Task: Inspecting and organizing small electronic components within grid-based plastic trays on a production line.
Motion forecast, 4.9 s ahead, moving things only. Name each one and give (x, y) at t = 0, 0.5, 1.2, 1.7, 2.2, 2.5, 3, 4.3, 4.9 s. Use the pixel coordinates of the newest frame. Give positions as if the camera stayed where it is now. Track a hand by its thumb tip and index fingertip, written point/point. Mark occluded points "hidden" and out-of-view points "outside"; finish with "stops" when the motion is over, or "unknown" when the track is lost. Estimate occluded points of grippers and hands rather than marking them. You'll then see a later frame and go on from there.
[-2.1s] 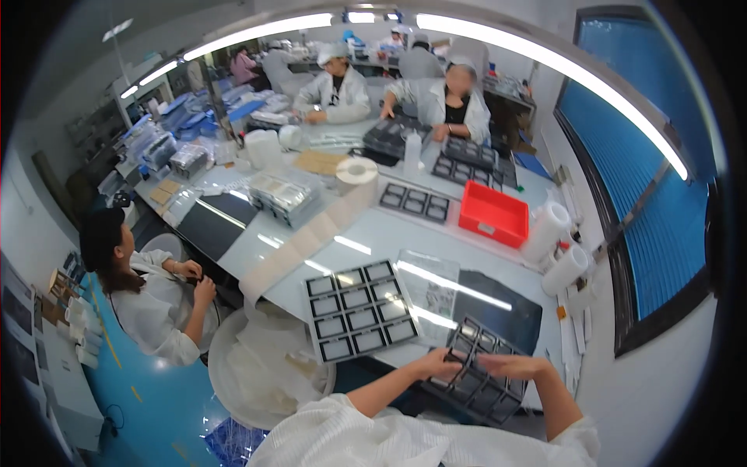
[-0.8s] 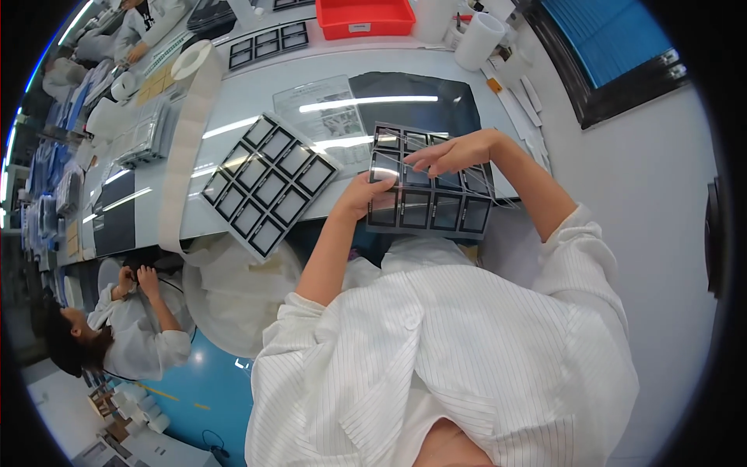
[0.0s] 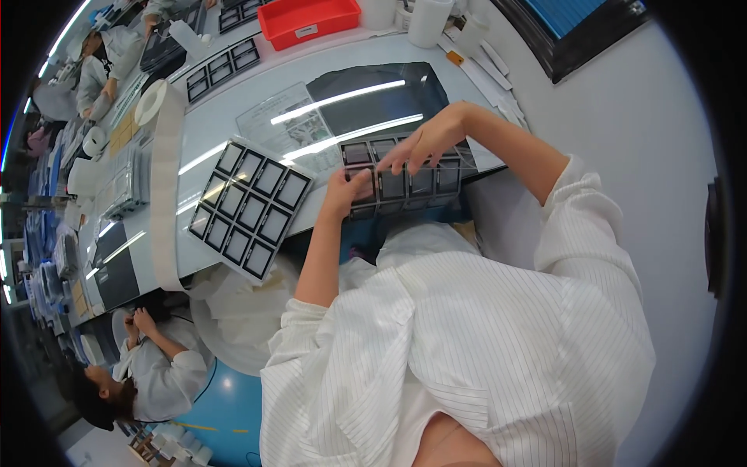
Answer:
clear sheet with twelve black frames: (403, 174) (399, 173) (401, 173) (398, 167) (371, 160) (354, 162) (328, 137) (315, 161) (274, 146)
clear plastic trim lattice: (432, 158) (422, 148) (406, 124) (452, 225) (441, 216) (412, 205) (400, 202) (480, 196) (546, 317)
left hand: (367, 171)/(367, 166) (364, 178)/(366, 175) (362, 179)/(366, 179) (372, 176)/(375, 174) (374, 163)/(372, 158) (353, 152)/(348, 151) (331, 151)/(331, 137) (275, 135)/(289, 124) (222, 149)/(227, 135)
right hand: (414, 171)/(384, 170) (409, 150)/(383, 152) (425, 103)/(396, 105) (436, 213)/(412, 216) (381, 165)/(369, 124) (361, 147)/(342, 122) (347, 107)/(330, 94) (460, 49)/(439, 60) (541, 209)/(534, 211)

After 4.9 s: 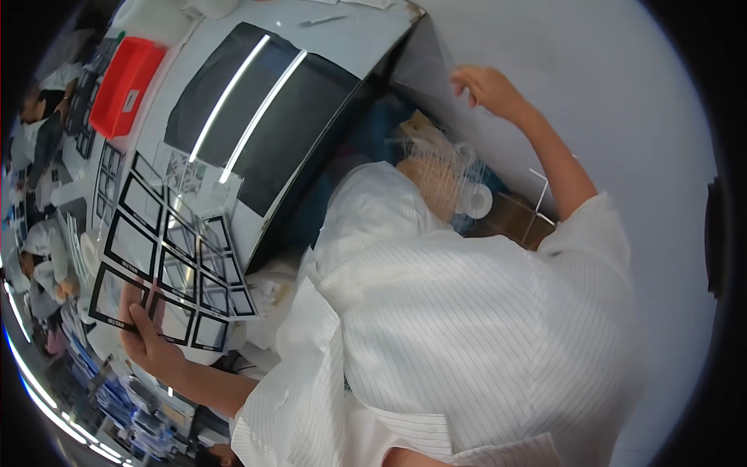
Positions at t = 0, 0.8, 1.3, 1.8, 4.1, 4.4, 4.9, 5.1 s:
clear sheet with twelve black frames: (158, 259) (188, 269) (176, 197) (180, 107) (173, 122) stops
left hand: (131, 307)/(128, 287) (163, 311)/(160, 291) (157, 282)/(156, 242) (185, 153)/(188, 162) unknown
right hand: (459, 77)/(454, 82) (402, 153)/(404, 144) (179, 115)/(174, 113) (188, 54)/(189, 46) unknown

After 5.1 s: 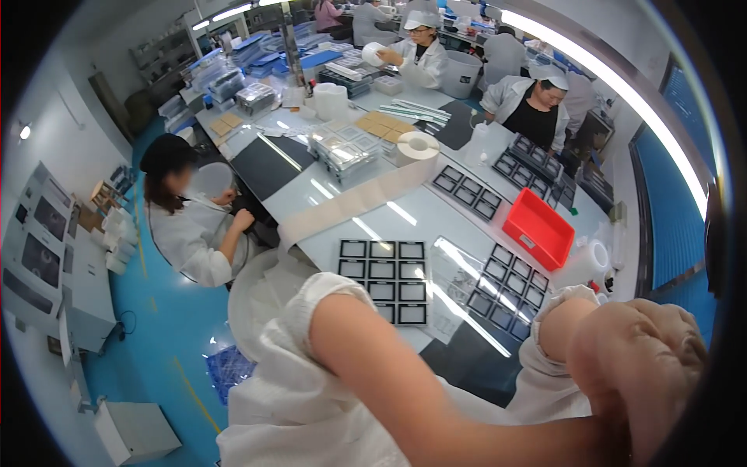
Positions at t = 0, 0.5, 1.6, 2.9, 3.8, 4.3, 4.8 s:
right hand: (647, 408)/(643, 412) (656, 397)/(653, 402) outside (384, 330)/(383, 305) (343, 319)/(343, 310) stops

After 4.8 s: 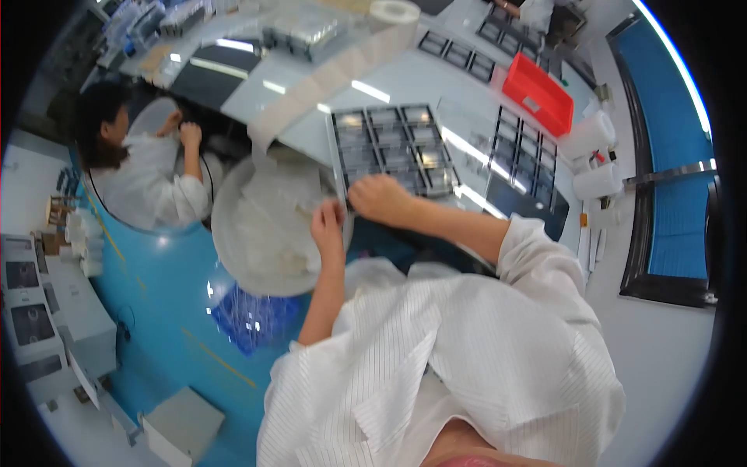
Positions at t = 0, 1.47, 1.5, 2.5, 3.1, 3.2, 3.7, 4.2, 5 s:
clear sheet with twelve black frames: (393, 152) (419, 136) (423, 136) (542, 261) (533, 259) (533, 260) (530, 265) (524, 268) (517, 272)
left hand: (330, 203)/(335, 205) (355, 156)/(363, 160) (357, 155)/(365, 159) (487, 284)/(485, 279) (488, 266)/(495, 258) (490, 274)/(497, 265) (490, 260)/(493, 259) (472, 245)/(479, 236) (484, 250)/(490, 247)
right hand: (361, 207)/(362, 201) (381, 179)/(393, 177) (386, 174)/(398, 174) (487, 286)/(508, 270) (485, 285)/(509, 262) (486, 277)/(512, 257) (487, 275)/(508, 253) (493, 286)/(502, 255) (524, 284)/(516, 251)

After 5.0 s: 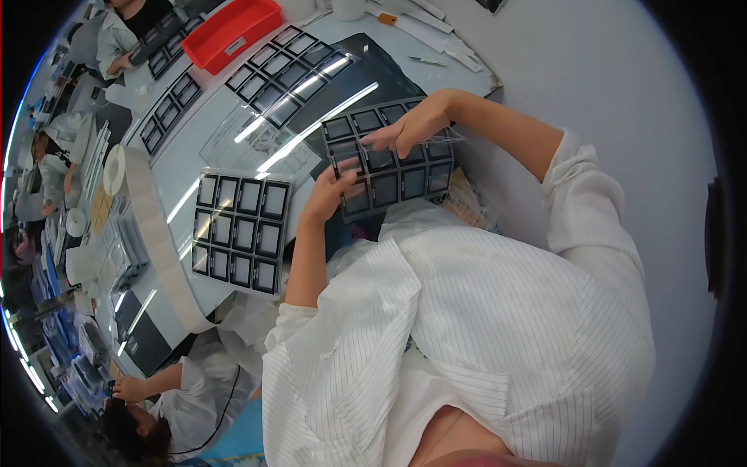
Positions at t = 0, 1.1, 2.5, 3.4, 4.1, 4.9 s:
clear sheet with twelve black frames: (389, 158) (383, 193) (239, 87) (315, 55) (285, 73) (285, 77)
clear plastic trim lattice: (420, 142) (453, 126) (474, 215) hidden hidden hidden
left hand: (357, 173)/(360, 161) (338, 201)/(347, 187) (165, 88)/(173, 75) (200, 214)/(234, 153) (265, 121)/(269, 133) (271, 129)/(267, 142)
right hand: (406, 156)/(370, 141) (527, 84)/(438, 72) (453, 247)/(468, 227) (365, 19)/(356, 14) (300, 36)/(313, 39) (302, 38)/(313, 40)

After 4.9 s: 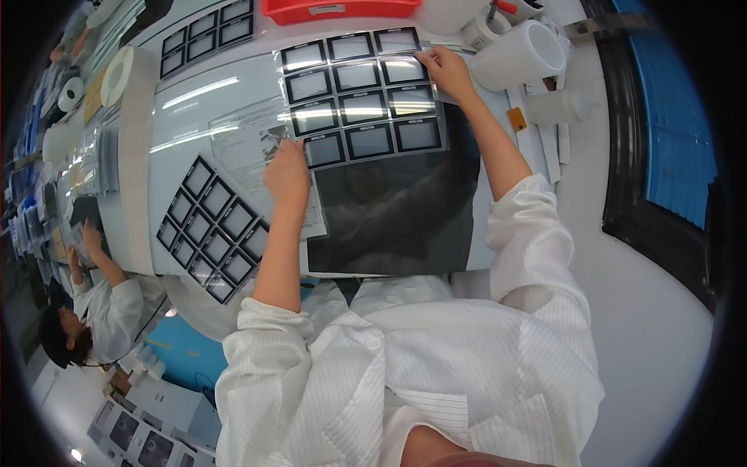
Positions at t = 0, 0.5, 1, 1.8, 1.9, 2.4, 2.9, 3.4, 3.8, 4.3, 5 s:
clear sheet with twelve black frames: (214, 229) (214, 229) (219, 225) (221, 212) (223, 215) (227, 208) (210, 219) (222, 220) (203, 244) (212, 235) (225, 234)
left hand: (303, 143)/(291, 155) (293, 183)/(276, 174) (220, 280)/(210, 284) (232, 270)/(213, 275) (236, 266)/(215, 268) (272, 249)/(231, 238) (227, 269)/(203, 268) (186, 259)/(191, 258) (190, 276)/(196, 276) (238, 298)/(229, 290) (239, 312)/(232, 308)
right hand: (416, 55)/(427, 63) (352, 124)/(353, 113) (265, 215)/(277, 191) (269, 199)/(277, 175) (270, 201)/(278, 178) (282, 178)/(295, 167) (252, 201)/(253, 193) (253, 204)/(256, 179) (235, 296)/(209, 279) (244, 271)/(228, 255) (251, 259)/(247, 243)

